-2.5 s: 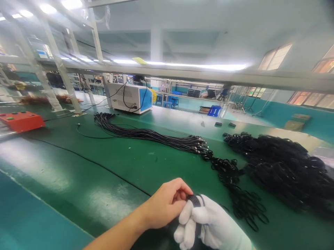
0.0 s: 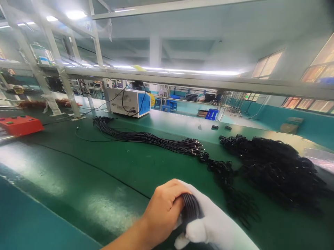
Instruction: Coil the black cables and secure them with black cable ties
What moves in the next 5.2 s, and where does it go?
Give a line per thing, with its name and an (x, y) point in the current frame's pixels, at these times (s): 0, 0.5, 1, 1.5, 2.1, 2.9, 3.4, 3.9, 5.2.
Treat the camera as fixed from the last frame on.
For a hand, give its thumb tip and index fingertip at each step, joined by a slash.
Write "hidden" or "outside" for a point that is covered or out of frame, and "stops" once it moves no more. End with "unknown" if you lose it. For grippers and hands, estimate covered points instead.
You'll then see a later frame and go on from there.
black cable: (191, 212) (190, 206) (190, 207) (189, 208) (237, 178) (210, 185) (206, 192) (191, 197) (200, 202)
black loop cable tie: hidden hidden hidden hidden hidden (195, 183) (192, 204) (195, 212) (199, 201)
left hand: (182, 198)/(196, 204) (181, 192)/(185, 195) (181, 197)/(184, 192) (179, 196)/(182, 200) (210, 202)/(211, 202) (195, 180)/(193, 188) (183, 208)/(186, 208) (193, 221)/(196, 195) (193, 191)/(203, 183)
right hand: (181, 239)/(171, 193) (186, 203)/(173, 199) (184, 204)/(176, 207) (182, 211)/(173, 208) (234, 167)/(231, 166) (206, 181)/(199, 176) (199, 204)/(193, 190) (182, 206)/(184, 178) (203, 193)/(182, 195)

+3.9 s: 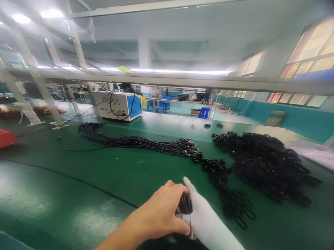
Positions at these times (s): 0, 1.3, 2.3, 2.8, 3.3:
black cable: (185, 205) (193, 212) (181, 202) (178, 202) (176, 202)
black loop cable tie: (190, 221) (192, 210) hidden hidden hidden
left hand: (187, 234)/(189, 203) (185, 200)/(195, 189) (181, 201)/(177, 202) (169, 199)/(181, 189) (167, 191)/(178, 191)
right hand: (176, 215)/(177, 183) (196, 201)/(175, 205) (178, 209)/(171, 198) (178, 216)/(171, 197) (175, 210)/(167, 198)

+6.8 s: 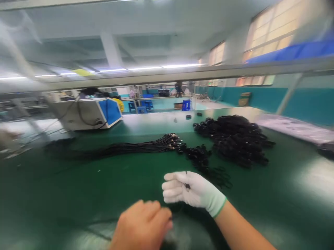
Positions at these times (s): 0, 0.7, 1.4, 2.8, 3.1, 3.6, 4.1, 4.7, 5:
black cable: (117, 221) (128, 218) (150, 192) (160, 222) (168, 213) (172, 196) (161, 223) (162, 228) (160, 217)
right hand: (179, 173)/(170, 178) (178, 176)/(169, 179) (177, 187)/(172, 190) (163, 235)/(156, 236) (168, 203)/(160, 199) (171, 185)/(164, 180) (159, 225)/(151, 224) (168, 217)/(154, 231) (165, 218)/(154, 239)

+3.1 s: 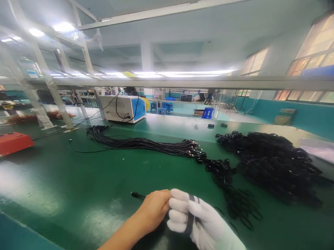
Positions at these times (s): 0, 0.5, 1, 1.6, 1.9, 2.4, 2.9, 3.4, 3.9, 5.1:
black cable: (191, 215) (197, 200) (184, 223) (191, 228) (190, 216) (194, 224) (195, 227) (195, 229) (189, 226) (186, 215)
left hand: (174, 200)/(179, 207) (179, 221)/(180, 231) (183, 216)/(178, 210) (185, 210)/(184, 208) (180, 208)/(183, 206) (183, 226)/(185, 217) (182, 220)/(193, 217) (189, 224)/(202, 224) (179, 211)/(194, 216) (180, 204)/(180, 205)
right hand: (193, 205)/(183, 199) (193, 189)/(185, 182) (180, 223)/(171, 219) (190, 218)/(174, 227) (187, 219)/(174, 234) (192, 249)/outside (192, 241)/(178, 235) (194, 245)/(181, 233) unknown

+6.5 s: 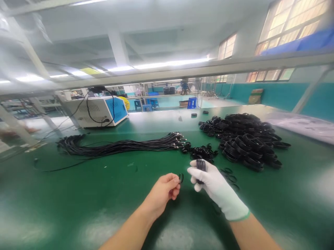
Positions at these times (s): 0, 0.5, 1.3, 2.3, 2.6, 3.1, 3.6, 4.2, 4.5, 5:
black cable: (201, 170) (187, 183) (183, 183) (187, 192) (183, 199) (181, 204) (173, 194) (169, 195) (171, 196) (168, 198)
black loop cable tie: (181, 178) (176, 190) (168, 201) (177, 196) (174, 197) (181, 201) hidden hidden hidden hidden
left hand: (182, 180)/(180, 186) (174, 184)/(173, 195) (161, 211)/(170, 203) (169, 201)/(170, 198) (174, 191)/(169, 188) (173, 191)/(180, 183) (177, 185)/(174, 181) (173, 196)/(169, 200) (171, 193)/(167, 199) (159, 190)/(169, 186)
right hand: (190, 170)/(193, 164) (178, 182)/(179, 178) (174, 198)/(172, 183) (188, 213)/(178, 189) (181, 219)/(171, 193) (182, 198)/(164, 199) (167, 197)/(165, 188) (167, 210)/(165, 194) (169, 203)/(164, 194) (166, 206)/(159, 192)

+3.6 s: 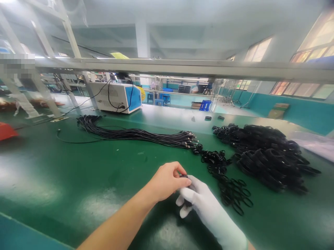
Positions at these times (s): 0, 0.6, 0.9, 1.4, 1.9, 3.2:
left hand: (190, 182)/(186, 177) (186, 192)/(181, 194) (184, 188)/(179, 192) (170, 182)/(181, 180) (170, 175)/(178, 174) (173, 183)/(181, 173)
right hand: (180, 191)/(176, 182) (181, 203)/(177, 187) (182, 197)/(176, 187) (181, 199)/(173, 184) (186, 180)/(174, 177) (185, 183)/(179, 182)

